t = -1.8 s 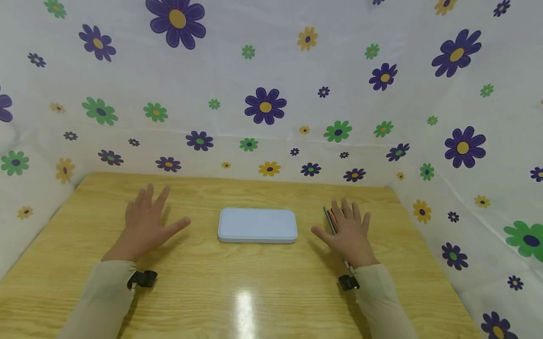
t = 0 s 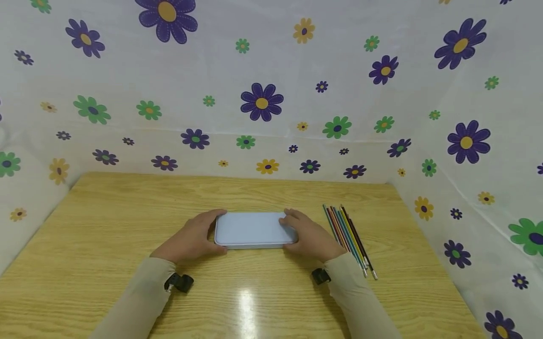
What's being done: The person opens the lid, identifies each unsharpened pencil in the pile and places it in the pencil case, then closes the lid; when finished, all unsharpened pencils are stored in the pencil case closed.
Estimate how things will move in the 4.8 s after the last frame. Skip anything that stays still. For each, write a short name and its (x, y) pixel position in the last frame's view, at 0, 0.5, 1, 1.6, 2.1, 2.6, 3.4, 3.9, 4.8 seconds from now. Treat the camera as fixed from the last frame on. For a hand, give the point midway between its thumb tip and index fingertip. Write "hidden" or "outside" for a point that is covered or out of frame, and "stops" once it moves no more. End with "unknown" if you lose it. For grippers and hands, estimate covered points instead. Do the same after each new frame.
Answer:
right hand: (284, 232) (282, 234) (283, 234) (283, 234) (281, 230) (278, 230) (279, 230) (286, 226) (288, 216)

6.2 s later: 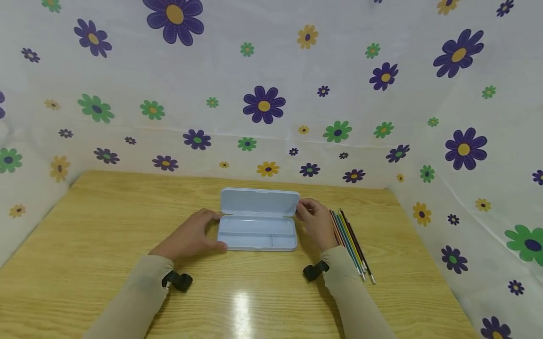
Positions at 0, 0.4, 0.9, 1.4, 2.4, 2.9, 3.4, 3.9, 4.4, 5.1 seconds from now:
teal pencil: hidden hidden hidden hidden (336, 242) (333, 239) (324, 240) (323, 244) (322, 230) (279, 228)
right hand: (298, 203) (295, 206) (292, 207) (294, 211) (334, 251) (336, 248) (334, 250) (330, 249) (330, 238) (298, 232)

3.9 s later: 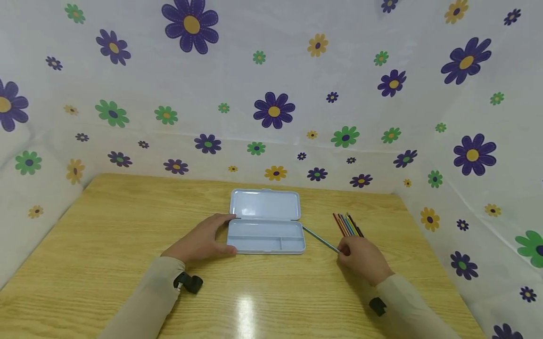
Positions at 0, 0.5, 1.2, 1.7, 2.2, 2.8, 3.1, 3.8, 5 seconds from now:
teal pencil: (331, 248) (329, 234) (287, 231) (266, 232) stops
right hand: (338, 253) (338, 242) (306, 235) (282, 232) (280, 232) (281, 230) (286, 226) (337, 238) (344, 244)

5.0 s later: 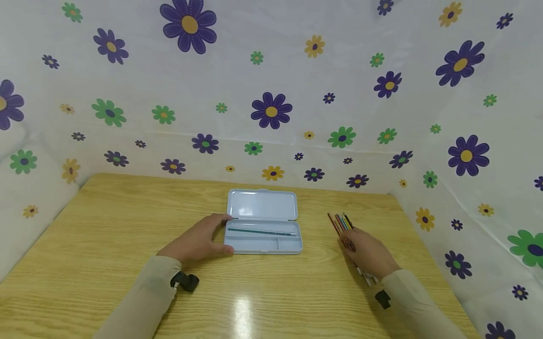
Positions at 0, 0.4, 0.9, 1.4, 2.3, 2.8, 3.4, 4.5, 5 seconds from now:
dark red pencil: (344, 244) (341, 242) (336, 241) (335, 243) (334, 246) (332, 236) (318, 227) (271, 223) (265, 230)
right hand: (340, 244) (337, 243) (334, 244) (334, 245) (333, 248) (333, 238) (322, 229) (277, 223) (273, 228)

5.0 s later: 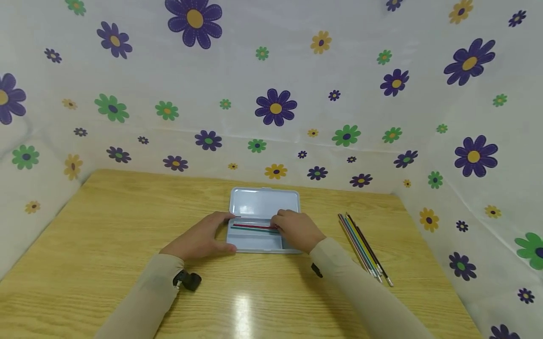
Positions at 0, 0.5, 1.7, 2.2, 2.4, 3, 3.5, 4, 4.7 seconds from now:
golden yellow pencil: (356, 245) (356, 245) (356, 245) (355, 245) (353, 246) (338, 245) (332, 245) stops
right hand: (275, 226) (274, 227) (346, 239) (347, 245) (346, 244) (333, 242) (332, 243) (335, 246) (335, 247)

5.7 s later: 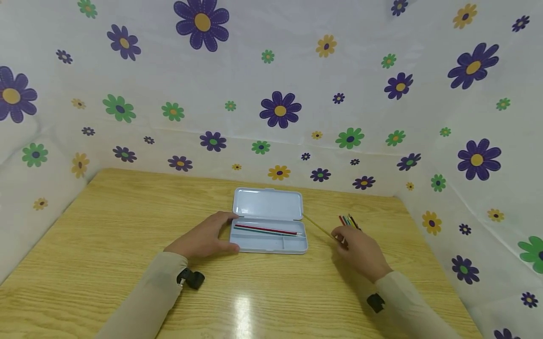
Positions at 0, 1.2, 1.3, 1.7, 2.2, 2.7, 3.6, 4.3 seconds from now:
golden yellow pencil: (331, 236) (275, 224) (272, 224) (270, 227) stops
right hand: (334, 238) (286, 227) (284, 227) (278, 225) (274, 226) (280, 227) (348, 241) (351, 246)

